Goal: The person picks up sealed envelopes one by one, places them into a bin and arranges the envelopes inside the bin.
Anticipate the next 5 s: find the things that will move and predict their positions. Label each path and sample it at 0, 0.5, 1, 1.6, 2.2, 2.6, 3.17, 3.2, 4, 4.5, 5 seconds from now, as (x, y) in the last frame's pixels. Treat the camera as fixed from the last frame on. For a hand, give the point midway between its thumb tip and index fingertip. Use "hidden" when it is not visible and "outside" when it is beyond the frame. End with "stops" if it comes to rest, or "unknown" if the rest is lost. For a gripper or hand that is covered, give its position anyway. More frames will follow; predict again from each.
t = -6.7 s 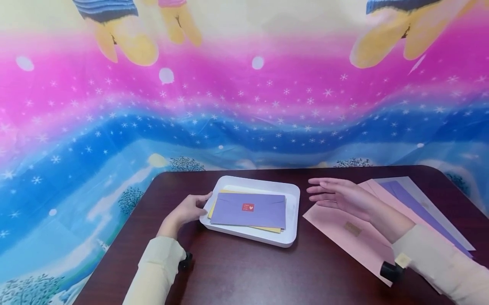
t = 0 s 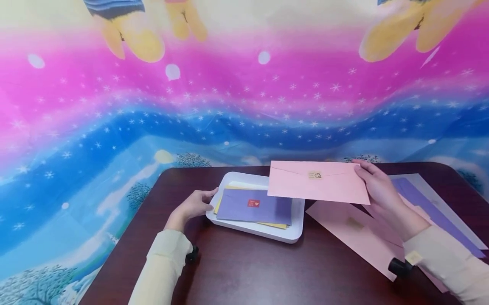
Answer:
pink envelope with shiny gold seal: (317, 181) (291, 185) (276, 188) (262, 192) (256, 197) (253, 202) (251, 203) stops
right hand: (356, 163) (329, 167) (313, 169) (297, 173) (289, 180) (287, 186) (291, 183) (291, 183) (295, 181) (306, 178) (329, 180)

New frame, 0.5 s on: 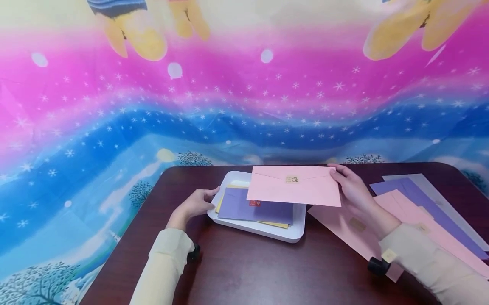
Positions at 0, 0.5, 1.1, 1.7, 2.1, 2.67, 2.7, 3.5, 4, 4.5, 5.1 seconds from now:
pink envelope with shiny gold seal: (293, 185) (278, 187) (264, 191) (258, 197) (255, 201) (253, 202) stops
right hand: (331, 166) (315, 169) (300, 173) (291, 180) (289, 185) (293, 183) (293, 183) (297, 180) (308, 177) (332, 180) (365, 191)

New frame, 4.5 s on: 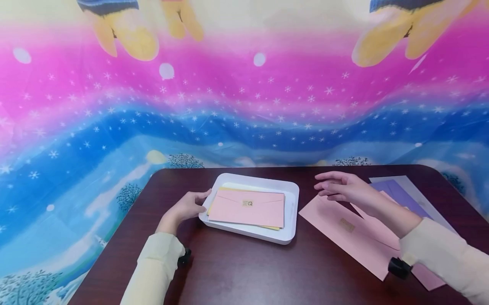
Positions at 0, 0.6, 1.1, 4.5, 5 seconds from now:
pink envelope with rectangular gold seal: (345, 230) (345, 230) (345, 230) hidden (358, 206)
right hand: (322, 182) (354, 192) (363, 213) unknown

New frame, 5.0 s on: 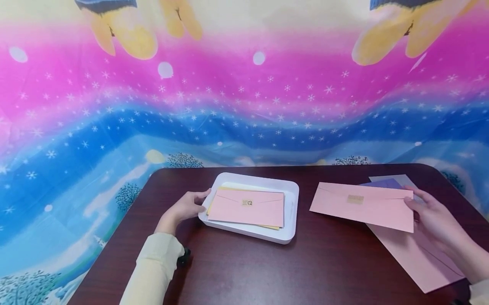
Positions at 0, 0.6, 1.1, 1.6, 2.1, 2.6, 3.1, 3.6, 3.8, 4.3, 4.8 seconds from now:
pink envelope with rectangular gold seal: (358, 205) (363, 193) (348, 187) (326, 187) (308, 186) (284, 186) (266, 192) (257, 199) (250, 201) (245, 204) (245, 205)
right hand: (406, 192) (415, 177) (395, 171) (370, 172) (349, 170) (324, 169) (305, 174) (291, 181) (285, 184) (281, 188) (286, 186)

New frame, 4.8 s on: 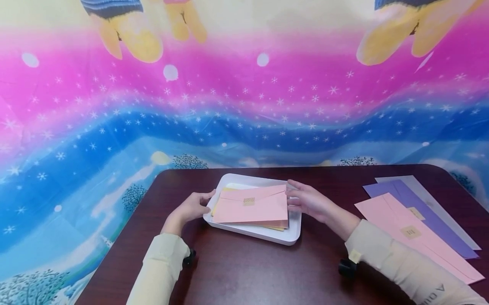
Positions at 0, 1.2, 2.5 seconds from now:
right hand: (290, 187) (300, 183) (365, 199)

